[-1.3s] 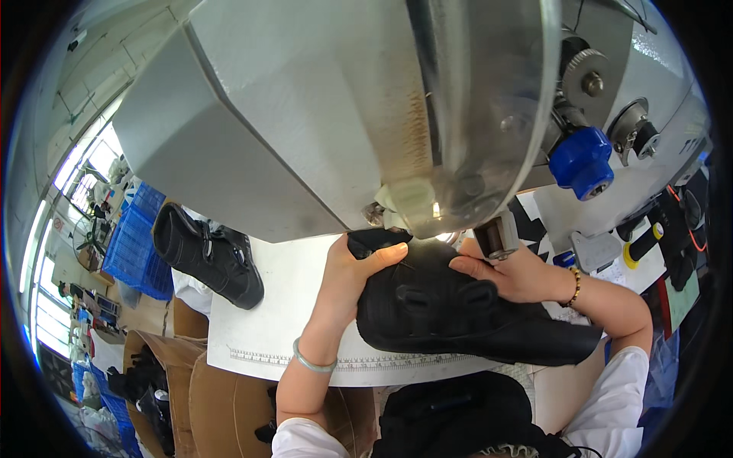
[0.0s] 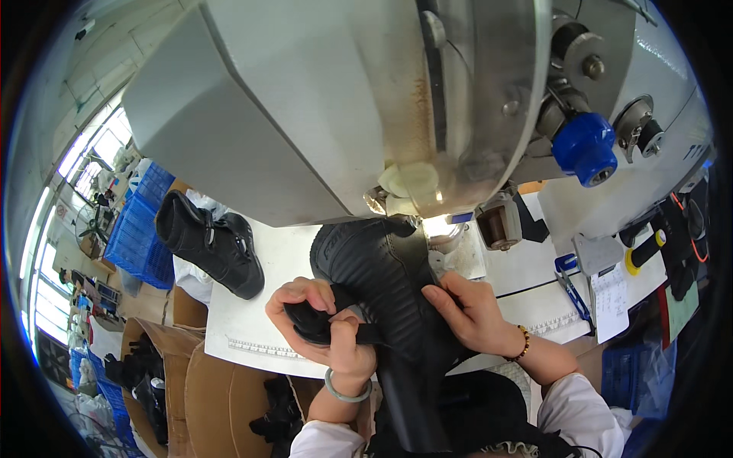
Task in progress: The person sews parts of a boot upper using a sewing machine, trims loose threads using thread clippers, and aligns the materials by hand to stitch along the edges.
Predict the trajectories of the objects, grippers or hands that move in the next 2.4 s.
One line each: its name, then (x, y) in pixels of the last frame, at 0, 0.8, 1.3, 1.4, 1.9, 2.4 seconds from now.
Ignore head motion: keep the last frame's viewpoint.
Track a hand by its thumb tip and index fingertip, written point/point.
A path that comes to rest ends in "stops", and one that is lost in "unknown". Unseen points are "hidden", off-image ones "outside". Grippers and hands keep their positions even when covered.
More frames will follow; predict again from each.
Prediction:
left hand: (345, 322)/(303, 283) (332, 272)/(301, 241) (341, 269)/(306, 234) (339, 271)/(304, 237) (339, 253)/(306, 219) (329, 258)/(291, 229)
right hand: (427, 296)/(443, 299) (425, 271)/(439, 279) (435, 269)/(448, 275) (437, 273)/(447, 278) (435, 265)/(443, 274) (438, 268)/(441, 280)

